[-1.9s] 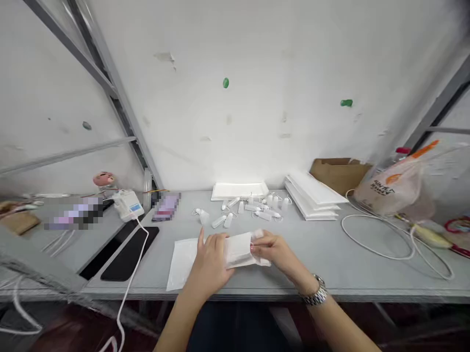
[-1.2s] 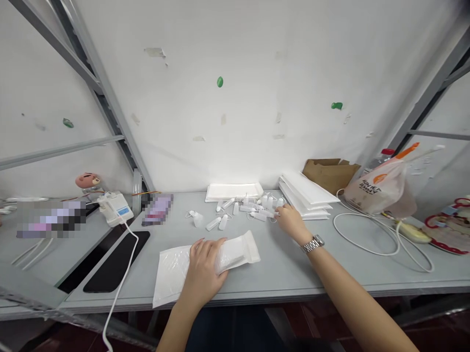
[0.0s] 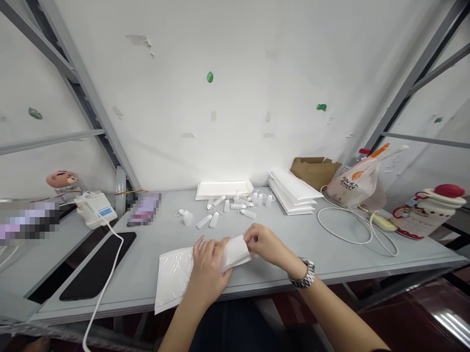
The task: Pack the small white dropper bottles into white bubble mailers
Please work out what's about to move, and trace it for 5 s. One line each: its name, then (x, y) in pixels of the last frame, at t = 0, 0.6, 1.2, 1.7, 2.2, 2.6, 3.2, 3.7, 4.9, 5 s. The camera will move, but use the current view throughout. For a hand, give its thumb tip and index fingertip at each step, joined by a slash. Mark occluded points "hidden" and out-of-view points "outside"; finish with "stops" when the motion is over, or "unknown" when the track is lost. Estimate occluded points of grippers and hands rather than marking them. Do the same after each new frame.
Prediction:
white bubble mailer: (204, 266) (207, 267) (206, 267) (207, 227) (235, 226) (232, 249) (241, 266) (293, 180) stops
small white dropper bottle: (269, 200) (269, 200) (249, 235) hidden hidden hidden hidden hidden hidden hidden
left hand: (224, 263)/(231, 241) (224, 264)/(231, 242) (227, 261)/(232, 239) (218, 229)/(204, 209) (241, 238)/(212, 205) (235, 234)/(237, 231) (240, 242)/(242, 246) (204, 240)/(197, 235) stops
right hand: (248, 248)/(244, 252) (273, 192)/(270, 195) (245, 244)/(245, 248) (257, 223)/(251, 206) (241, 207)/(235, 197) (246, 200)/(238, 186) (250, 217)/(261, 220) (314, 182)/(309, 183) (313, 195)/(304, 189) (313, 197)/(303, 188)

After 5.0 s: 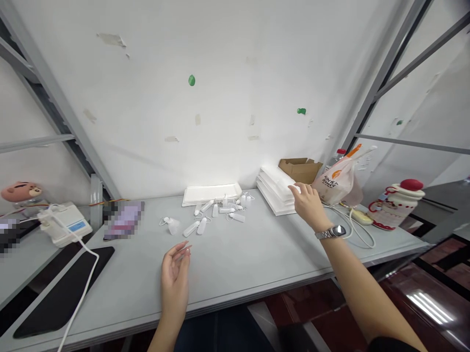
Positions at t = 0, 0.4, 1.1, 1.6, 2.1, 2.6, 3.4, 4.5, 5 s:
right hand: (298, 196)/(288, 188) (241, 204)/(234, 206) (205, 197)/(206, 197) (205, 195)/(209, 193) (204, 190)/(207, 190) (205, 194)/(208, 194) (205, 190)/(208, 192) (203, 198)/(206, 196) (206, 189)/(204, 191)

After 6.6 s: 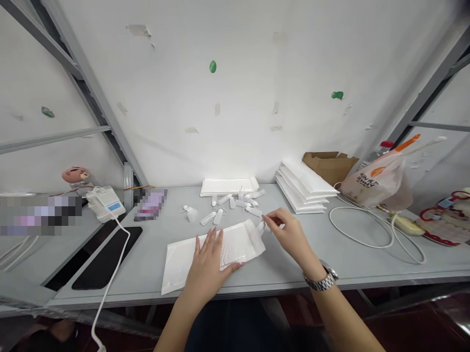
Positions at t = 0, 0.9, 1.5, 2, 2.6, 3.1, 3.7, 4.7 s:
small white dropper bottle: (253, 211) (253, 211) (253, 211) (253, 209) (264, 234) (255, 239) hidden hidden
right hand: (266, 215)/(266, 221) (261, 223)/(265, 228) unknown

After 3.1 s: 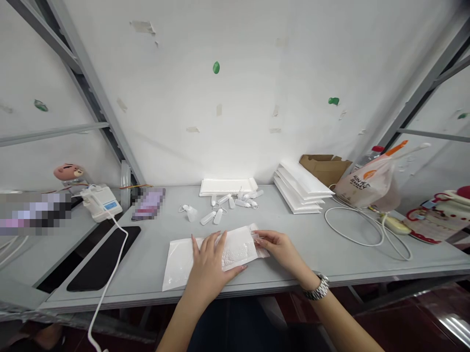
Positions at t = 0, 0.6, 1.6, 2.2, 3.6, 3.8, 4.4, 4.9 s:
white bubble mailer: (214, 255) (211, 257) (209, 258) (209, 256) (211, 256) (206, 255) (202, 253) (224, 212)
small white dropper bottle: hidden (241, 195) (241, 195) (241, 193) (254, 243) hidden hidden hidden
left hand: (241, 264)/(229, 231) (241, 264)/(228, 232) (242, 265)/(228, 234) (242, 267)/(230, 235) (242, 270)/(232, 236) (243, 271)/(233, 234) (234, 229)/(227, 215) (234, 237)/(217, 208)
right hand: (258, 237)/(254, 232) (254, 246)/(243, 236) (257, 252)/(242, 252) (247, 191)/(242, 186) (259, 242)/(261, 248) (250, 246)/(246, 251) (247, 236)/(251, 210) (262, 198)/(260, 182)

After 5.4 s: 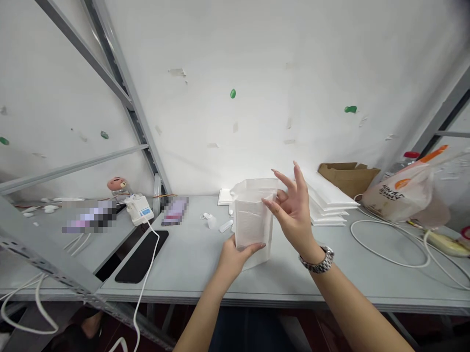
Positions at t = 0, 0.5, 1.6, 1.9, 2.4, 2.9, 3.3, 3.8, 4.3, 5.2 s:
white bubble mailer: (252, 220) (251, 213) (249, 233) (338, 167) (325, 182) stops
white bubble mailer: (225, 196) (225, 196) (225, 196) (225, 196) (225, 196) (225, 196) (225, 196) (225, 196) (225, 196) (249, 185)
left hand: (263, 244)/(252, 232) (266, 243)/(249, 220) (250, 244)/(247, 224) (231, 243)/(222, 225) (236, 248)/(226, 230) (237, 247)/(227, 230) (236, 248)/(229, 232) stops
right hand: (267, 200)/(285, 167) (260, 214)/(250, 204) (288, 217)/(278, 224) (371, 174)/(363, 172) (347, 201)/(335, 193) (330, 210)/(314, 201) (282, 202)/(277, 197) (271, 196)/(272, 200) (277, 191)/(277, 196) (283, 178)/(283, 183)

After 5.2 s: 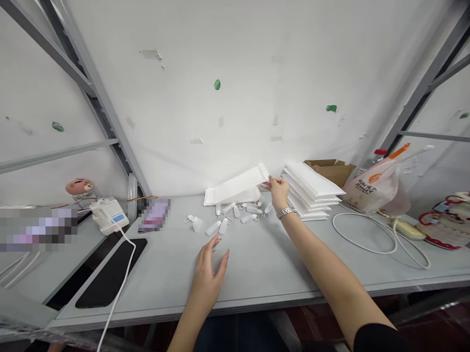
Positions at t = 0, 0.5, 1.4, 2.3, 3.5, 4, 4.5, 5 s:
white bubble mailer: (237, 185) (238, 229) (226, 263) (220, 275) (200, 269) (198, 267) (207, 266) (208, 265)
small white dropper bottle: (248, 218) (248, 218) (248, 218) (248, 218) (243, 215) (247, 228) hidden hidden
left hand: (225, 254)/(219, 237) (236, 277)/(198, 253) (235, 275)/(235, 241) (238, 272)/(248, 240) (219, 263)/(215, 239) (219, 259)/(211, 236) (225, 259)/(221, 237) (226, 261)/(221, 238)
right hand: (270, 175)/(271, 181) (299, 212)/(303, 219) (282, 251)/(285, 260) (263, 261)/(263, 264) (251, 219)/(251, 218) (249, 232)/(248, 231) (256, 218)/(246, 216) (267, 210)/(265, 210)

